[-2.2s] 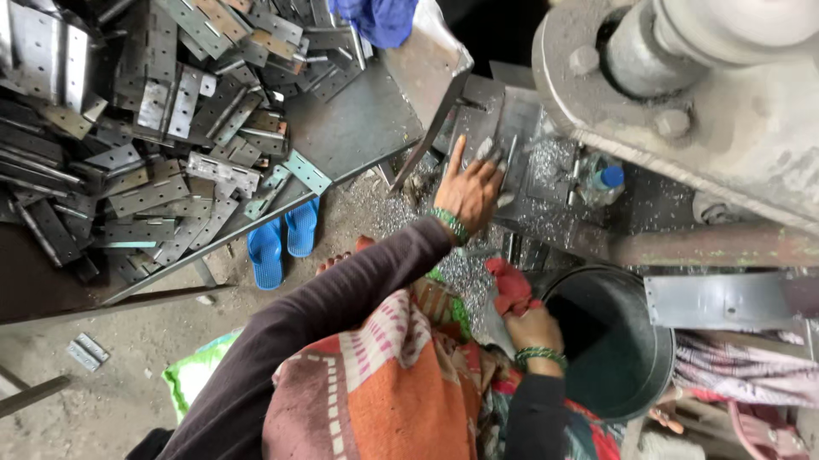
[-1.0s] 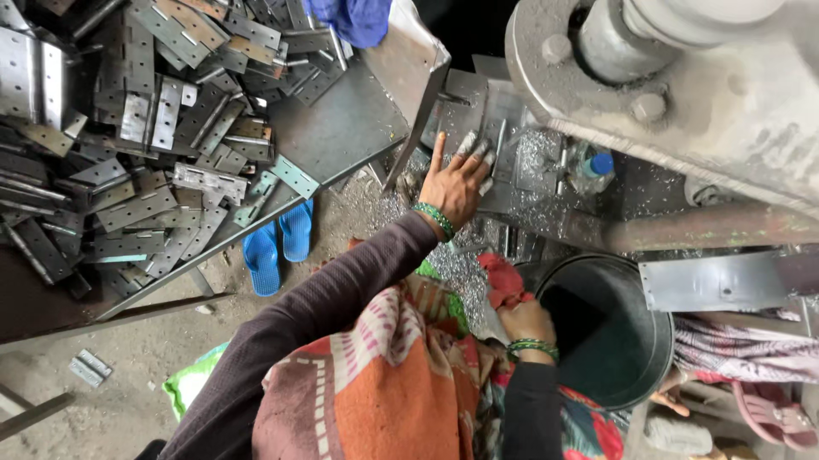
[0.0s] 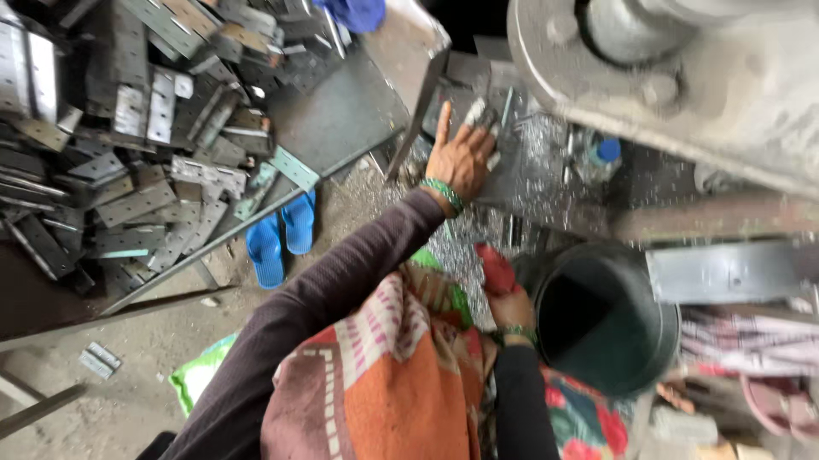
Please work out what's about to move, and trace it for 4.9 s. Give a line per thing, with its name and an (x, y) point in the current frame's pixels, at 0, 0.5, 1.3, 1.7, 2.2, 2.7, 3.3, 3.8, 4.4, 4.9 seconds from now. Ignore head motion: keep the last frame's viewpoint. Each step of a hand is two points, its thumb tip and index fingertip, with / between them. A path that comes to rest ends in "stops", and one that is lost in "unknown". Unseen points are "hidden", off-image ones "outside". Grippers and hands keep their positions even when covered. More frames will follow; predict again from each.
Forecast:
lever handle wrapped in red cloth: (496, 270) (498, 271) (502, 272) (499, 269) (498, 268) (513, 270) (509, 271) (499, 269) stops
dark steel hinge: (503, 118) (507, 111) (507, 107) (493, 182) (516, 162) (495, 161) (496, 157) (497, 153) (494, 152) (501, 135)
left hand: (489, 158)/(494, 131) (492, 145)/(498, 115) (502, 139)/(505, 108) (485, 208)/(490, 179) (510, 173)/(508, 147) (494, 199)/(488, 159) (483, 191)/(487, 157) (484, 184)/(489, 153) (484, 188)/(488, 158) (488, 172)/(493, 149)
right hand: (486, 286)/(502, 288) (490, 283)/(503, 292) (493, 284)/(504, 294) (492, 287)/(505, 294) (483, 283)/(506, 288) (508, 295)/(524, 302) (504, 295)/(516, 300) (495, 285)/(510, 291) (487, 287)/(506, 292) (483, 282)/(499, 285)

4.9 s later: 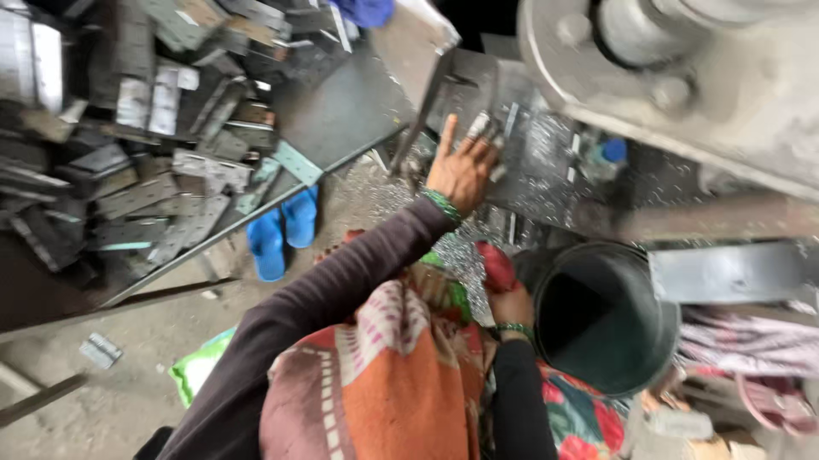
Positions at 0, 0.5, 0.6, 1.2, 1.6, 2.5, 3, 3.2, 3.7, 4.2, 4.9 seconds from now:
dark steel hinge: (505, 132) (506, 113) (507, 113) (510, 104) (511, 103) hidden hidden hidden hidden hidden hidden
pale teal folded hinge: (297, 162) (297, 162) (297, 162) (297, 162) (297, 162) (297, 162) (305, 168) (316, 141) (321, 128) stops
dark steel hinge: (212, 107) (212, 107) (212, 107) (212, 107) (212, 107) (212, 107) (212, 107) (212, 107) (212, 107) (216, 97) (478, 154)
left hand: (492, 168)/(497, 145) (487, 156)/(494, 128) (494, 159)/(498, 132) (495, 149)/(500, 128) (495, 150)/(502, 124) (464, 179)/(485, 153) (286, 162)/(309, 142) (319, 149)/(320, 133) (319, 118)/(300, 102) (238, 103)/(230, 88) (450, 159)/(472, 151)
right hand: (484, 279)/(499, 281) (485, 286)/(501, 290) (486, 282)/(499, 285) (492, 282)/(506, 286) (503, 285)/(519, 291) (499, 284)/(511, 289) (492, 282)/(510, 286) (494, 281)/(509, 283) (497, 284)/(513, 286) (495, 284)/(513, 285) (489, 285)/(509, 295)

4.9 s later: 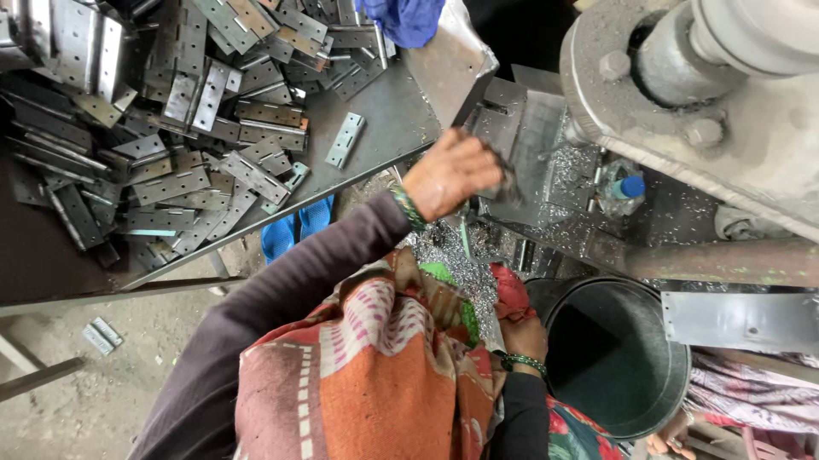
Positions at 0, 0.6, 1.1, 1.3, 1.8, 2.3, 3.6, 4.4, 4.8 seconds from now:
dark steel hinge: (502, 176) (521, 180) (524, 174) (522, 176) (521, 173) (528, 161) (531, 141) (521, 179) (519, 228)
left hand: (473, 179)/(495, 174) (520, 221)/(517, 171) (514, 202)/(521, 172) (509, 197)/(518, 170) (523, 204)/(520, 169) (518, 194)/(519, 169) (519, 166)/(531, 142) (524, 223)/(520, 167) (523, 230)/(532, 211)
right hand: (497, 308)/(516, 321) (511, 312)/(527, 317) (507, 307)/(517, 318) (521, 314)/(536, 325) (510, 305)/(520, 312) (511, 305)/(520, 313) (511, 311)/(527, 321) (510, 318)/(525, 324) (494, 304)/(512, 316)

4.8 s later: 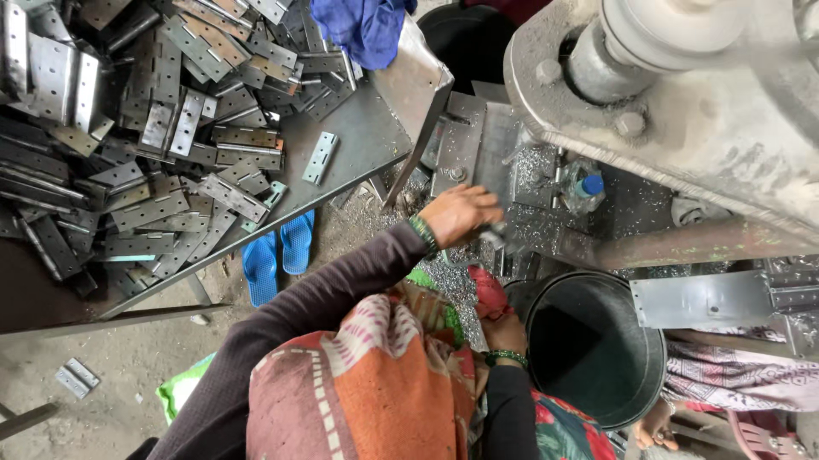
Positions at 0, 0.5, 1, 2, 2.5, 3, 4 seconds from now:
lever handle wrapped in red cloth: (488, 293) (488, 293) (490, 295) (505, 293) (500, 293) (494, 295) (491, 295)
dark steel hinge: (491, 230) (486, 190) (490, 178) (493, 167) (494, 164) (496, 157) (500, 137)
left hand: (495, 232)/(502, 214) (498, 223)/(494, 181) (484, 199)/(486, 174) (487, 204)/(488, 173) (485, 195)/(487, 169) (486, 190)/(491, 164) (491, 175)/(498, 148)
right hand: (477, 308)/(496, 319) (480, 308)/(498, 318) (480, 311)/(496, 318) (500, 319)/(519, 327) (496, 312)/(511, 323) (491, 308)/(505, 318) (482, 311)/(500, 315)

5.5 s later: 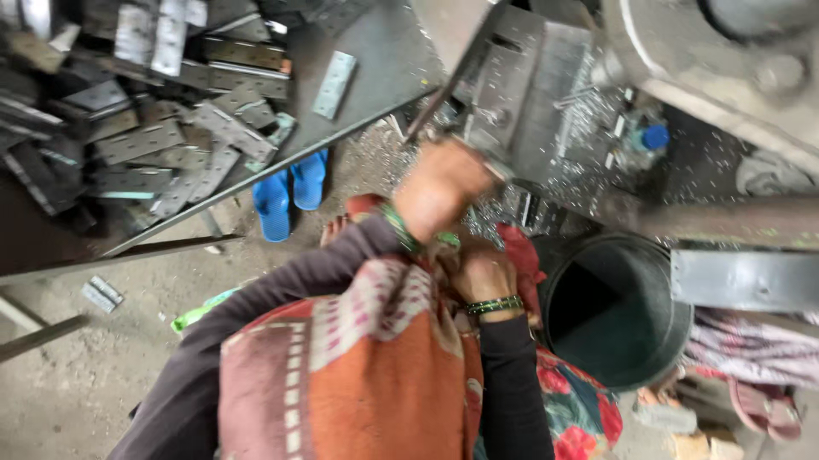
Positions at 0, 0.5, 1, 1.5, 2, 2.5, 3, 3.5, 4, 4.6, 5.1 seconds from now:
lever handle wrapped in red cloth: (520, 259) (520, 259) (516, 239) (523, 251) (522, 251) (521, 251) (520, 249) (520, 249) (519, 252) (516, 250) (533, 247)
dark steel hinge: (489, 164) (513, 207) hidden hidden hidden hidden hidden hidden hidden hidden hidden
grey steel hinge: hidden hidden hidden hidden hidden hidden hidden (324, 73) (323, 74) (515, 138) (535, 134)
shiny silver hinge: (235, 132) (235, 132) (252, 87) (287, 127) (316, 105) (318, 88) (313, 95) (305, 102) (293, 112) stops
open silver hinge: (152, 33) (152, 33) (152, 33) (193, 39) (221, 59) stops
left hand: (466, 194)/(484, 181) (505, 252)/(532, 229) (287, 103)/(263, 63) (252, 123)/(237, 84) (307, 106)/(289, 69) (312, 108)/(306, 91) (309, 86)/(302, 63) (324, 90)/(316, 85) (312, 73)/(305, 52) (516, 140)/(498, 112) (514, 167)/(531, 125)
right hand: (443, 256)/(457, 236) (457, 253)/(462, 230) (515, 255)/(519, 245) (542, 267)/(542, 267) (541, 268)/(537, 273) (541, 266)/(535, 272) (540, 266)/(536, 270) (541, 265)/(531, 272) (540, 265)/(528, 276) (534, 272)/(525, 277) (530, 276)/(553, 278)

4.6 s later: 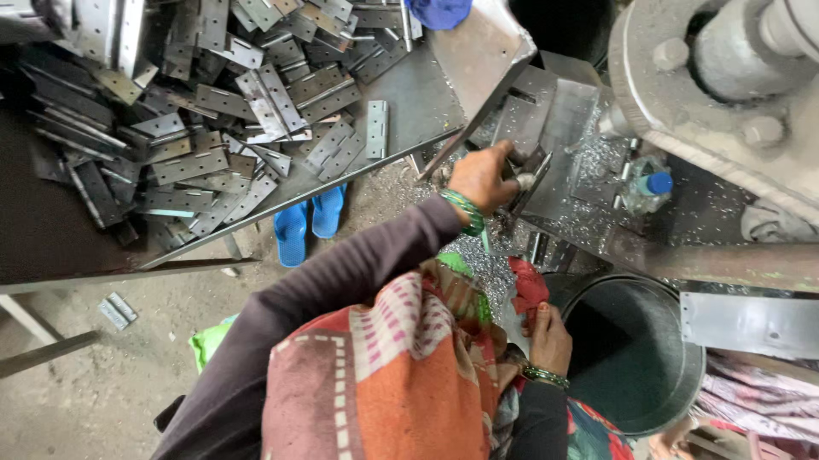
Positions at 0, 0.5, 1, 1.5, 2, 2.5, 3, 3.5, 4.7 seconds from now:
grey steel hinge: (529, 179) (547, 176) (546, 168) (543, 166) (547, 164) (552, 152) (556, 137) (562, 129) (549, 172)
left hand: (529, 181)/(513, 155) (527, 205)/(543, 168) (530, 194)/(537, 170) (527, 198)/(537, 170) (525, 197)/(536, 169) (532, 188)/(542, 160) (541, 167)/(548, 142) (538, 159)/(555, 131) (521, 219)/(545, 161)
right hand: (544, 307)/(535, 313) (540, 312)/(563, 315) (527, 312)/(552, 310) (514, 311)/(540, 310) (514, 314)/(546, 302) (519, 317)/(544, 308) (539, 321)/(559, 318) (540, 324)/(560, 318) (519, 315)/(545, 307)

